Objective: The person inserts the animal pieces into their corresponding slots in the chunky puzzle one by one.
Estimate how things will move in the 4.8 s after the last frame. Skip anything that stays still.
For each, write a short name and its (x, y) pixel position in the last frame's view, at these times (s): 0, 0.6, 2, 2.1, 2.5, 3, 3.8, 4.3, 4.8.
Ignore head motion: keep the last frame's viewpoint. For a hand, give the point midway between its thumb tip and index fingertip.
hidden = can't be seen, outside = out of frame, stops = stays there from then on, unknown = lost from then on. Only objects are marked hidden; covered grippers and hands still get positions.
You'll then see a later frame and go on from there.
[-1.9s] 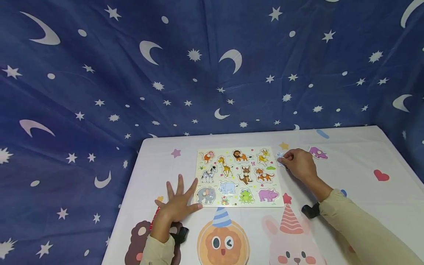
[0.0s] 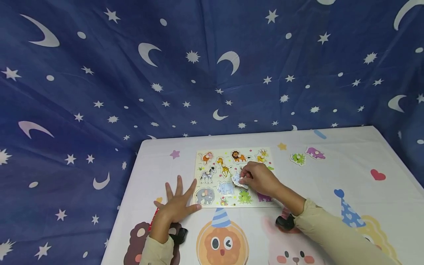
light blue rhino puzzle piece: (238, 177) (225, 185) (223, 188) (222, 187) (222, 187) (226, 188) stops
right hand: (240, 181) (226, 186) (224, 189) (224, 189) (224, 189) (230, 186) (259, 168) (284, 155) (293, 155)

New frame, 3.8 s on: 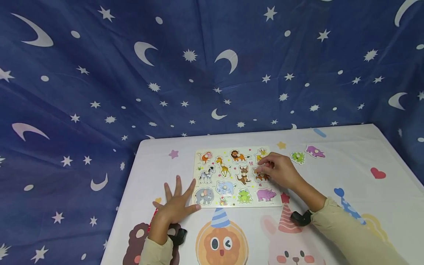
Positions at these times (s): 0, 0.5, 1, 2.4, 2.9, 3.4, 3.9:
green frog puzzle piece: (297, 158) (296, 157) (295, 157) (297, 165) (295, 169) (285, 172) (277, 177)
right hand: (258, 167) (283, 155) (292, 154) (296, 164) (295, 168) (285, 172) (276, 177)

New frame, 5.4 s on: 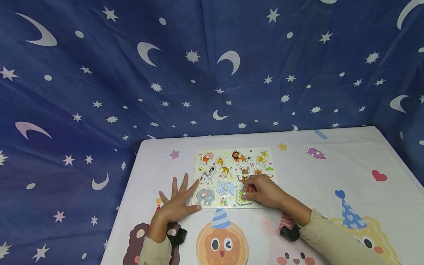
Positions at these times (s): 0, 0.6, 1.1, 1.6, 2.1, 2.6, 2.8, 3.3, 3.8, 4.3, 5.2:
purple hippo puzzle piece: (316, 154) (316, 154) (316, 154) (316, 154) (316, 154) (316, 154) (314, 152) (314, 152) (304, 161) (280, 178) (264, 195)
right hand: (243, 196) (244, 197) (243, 197) (244, 198) (268, 176) (308, 150) (315, 150) (317, 154) (308, 161) (282, 179) (267, 197)

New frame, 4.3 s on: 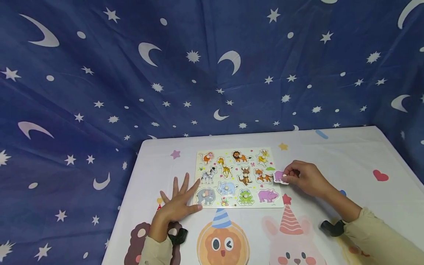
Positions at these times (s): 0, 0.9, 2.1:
purple hippo puzzle piece: (281, 177) (265, 195) (264, 196)
right hand: (283, 178) (267, 196) (266, 198)

